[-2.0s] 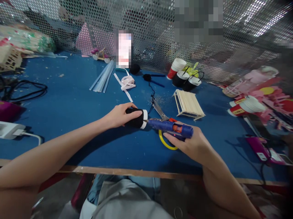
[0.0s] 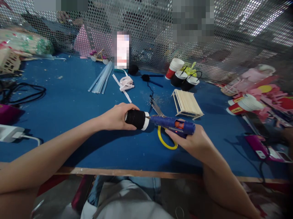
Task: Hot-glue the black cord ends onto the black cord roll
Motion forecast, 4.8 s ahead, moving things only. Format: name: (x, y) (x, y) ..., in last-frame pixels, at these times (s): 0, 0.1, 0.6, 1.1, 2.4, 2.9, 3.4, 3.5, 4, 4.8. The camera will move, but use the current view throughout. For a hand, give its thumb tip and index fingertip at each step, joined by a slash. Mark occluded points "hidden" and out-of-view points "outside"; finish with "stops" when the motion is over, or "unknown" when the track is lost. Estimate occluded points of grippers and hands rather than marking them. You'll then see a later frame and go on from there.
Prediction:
blue hot glue gun: (174, 125) (175, 126) (174, 128) (171, 130) (174, 125) (173, 123) (172, 122) (173, 123) (173, 123) (190, 104)
right hand: (167, 131)/(171, 130) (167, 132)/(172, 133) (167, 134)/(172, 136) (166, 134)/(172, 136) (167, 130)/(170, 128) (167, 129)/(171, 130) (167, 129)/(170, 130) (167, 130)/(170, 130) (167, 129)/(170, 130) (183, 112)/(184, 111)

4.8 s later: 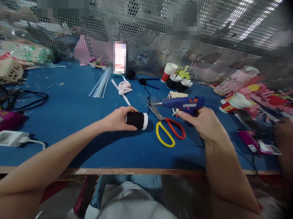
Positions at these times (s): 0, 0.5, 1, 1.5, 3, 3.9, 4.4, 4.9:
white cup wrapped in black cord: (137, 120) (137, 121) (140, 125) (144, 129) (146, 133) (148, 128) (147, 128) (146, 128)
blue hot glue gun: (183, 104) (183, 97) (185, 101) stops
loose black cord strand: (149, 104) (149, 104) (150, 107) (151, 110) (155, 111) (155, 109) (155, 108) (154, 104)
left hand: (137, 129)/(138, 114) (137, 130)/(139, 114) (138, 133)/(144, 116) (138, 136)/(142, 120) (144, 144)/(148, 123) (144, 141)/(148, 120) (143, 138)/(148, 119) (142, 138)/(146, 119)
right hand: (178, 112)/(179, 111) (184, 100)/(188, 103) (151, 107)/(150, 118) (143, 119)/(142, 118) (154, 110)/(157, 113) (151, 112)/(154, 116) stops

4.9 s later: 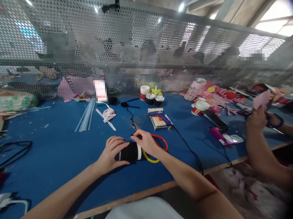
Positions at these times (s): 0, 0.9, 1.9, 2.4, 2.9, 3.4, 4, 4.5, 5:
white cup wrapped in black cord: (130, 152) (128, 150) (129, 142) (127, 139) (124, 137) (122, 134) stops
blue hot glue gun: (162, 116) (162, 116) (162, 116) (161, 116) (160, 115) (152, 121) (146, 132) stops
loose black cord strand: (133, 129) (132, 129) (129, 122) stops
left hand: (129, 163)/(129, 144) (125, 159)/(128, 143) (126, 149)/(131, 134) (125, 147)/(128, 132) (122, 143)/(126, 130) (119, 142)/(124, 129) stops
right hand: (132, 137)/(135, 139) (130, 135)/(132, 137) (126, 127)/(128, 129) (141, 113)/(141, 116) (163, 122)/(166, 117) (148, 129)/(148, 129) (143, 138)/(145, 136) stops

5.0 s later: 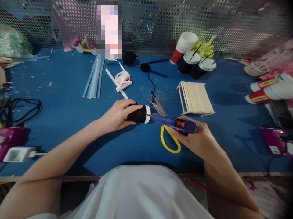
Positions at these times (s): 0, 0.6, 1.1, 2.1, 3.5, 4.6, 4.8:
blue hot glue gun: (176, 123) (176, 118) (175, 117) (174, 114) (177, 121) (175, 126) (174, 127)
left hand: (134, 121)/(142, 107) (133, 121)/(142, 110) (134, 122)/(142, 113) (134, 122)/(143, 114) (133, 121)/(142, 113) (134, 122)/(141, 109) (134, 122)/(141, 109)
right hand: (170, 129)/(173, 127) (171, 125)/(175, 125) (170, 124)/(174, 124) (169, 122)/(173, 125) (170, 129)/(176, 130) (171, 132)/(172, 129) (170, 133)/(171, 131)

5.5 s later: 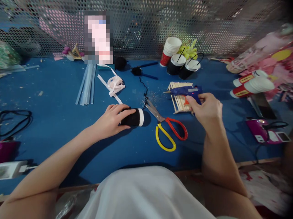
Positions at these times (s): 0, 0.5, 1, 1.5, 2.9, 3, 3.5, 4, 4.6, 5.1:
white cup wrapped in black cord: (133, 117) (134, 119) (140, 130) (142, 129) (141, 133) (142, 134) (144, 130) (145, 130) (145, 130) (137, 116)
loose black cord strand: (146, 100) (146, 100) (146, 100) (147, 110) (151, 110) (151, 110) (148, 112) (148, 113) (147, 114) (148, 106)
left hand: (130, 125)/(135, 111) (130, 126)/(136, 112) (133, 134)/(146, 118) (136, 137)/(145, 115) (138, 145)/(144, 122) (138, 146)/(145, 123) (139, 141)/(146, 123) (139, 140)/(146, 124) (139, 141)/(146, 123) (137, 127)/(134, 109)
right hand: (187, 97)/(194, 100) (178, 105)/(178, 102) (140, 128)/(141, 119) (148, 116)/(148, 117) (153, 111)/(153, 108) (153, 111)/(152, 108) (150, 114)/(148, 112) (149, 115)/(148, 113) (149, 116)/(147, 113) (151, 115)/(149, 118)

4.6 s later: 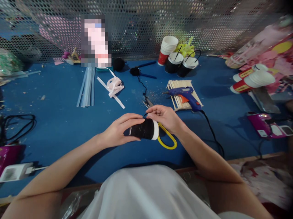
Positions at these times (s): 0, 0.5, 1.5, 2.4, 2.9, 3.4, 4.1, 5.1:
white cup wrapped in black cord: (145, 129) (136, 115) (135, 114) (141, 122) (141, 123) (141, 124) (140, 122) (133, 118)
blue hot glue gun: (185, 94) (185, 94) (185, 94) (185, 94) (185, 94) (185, 94) (183, 93) (170, 109)
loose black cord strand: (146, 113) (146, 105) (143, 101) stops
left hand: (140, 140)/(145, 122) (137, 126)/(133, 108) (135, 122)/(134, 106) (139, 132)/(142, 113) (138, 132)/(143, 113) (138, 133)/(145, 119) (137, 131)/(141, 116) (133, 125)/(135, 110)
right hand: (148, 115)/(147, 112) (150, 114)/(148, 117) (147, 119)/(148, 123) (149, 114)/(147, 120) (148, 117)/(143, 116) (151, 114)/(139, 113) (187, 102)/(188, 96) (165, 118)/(168, 121)

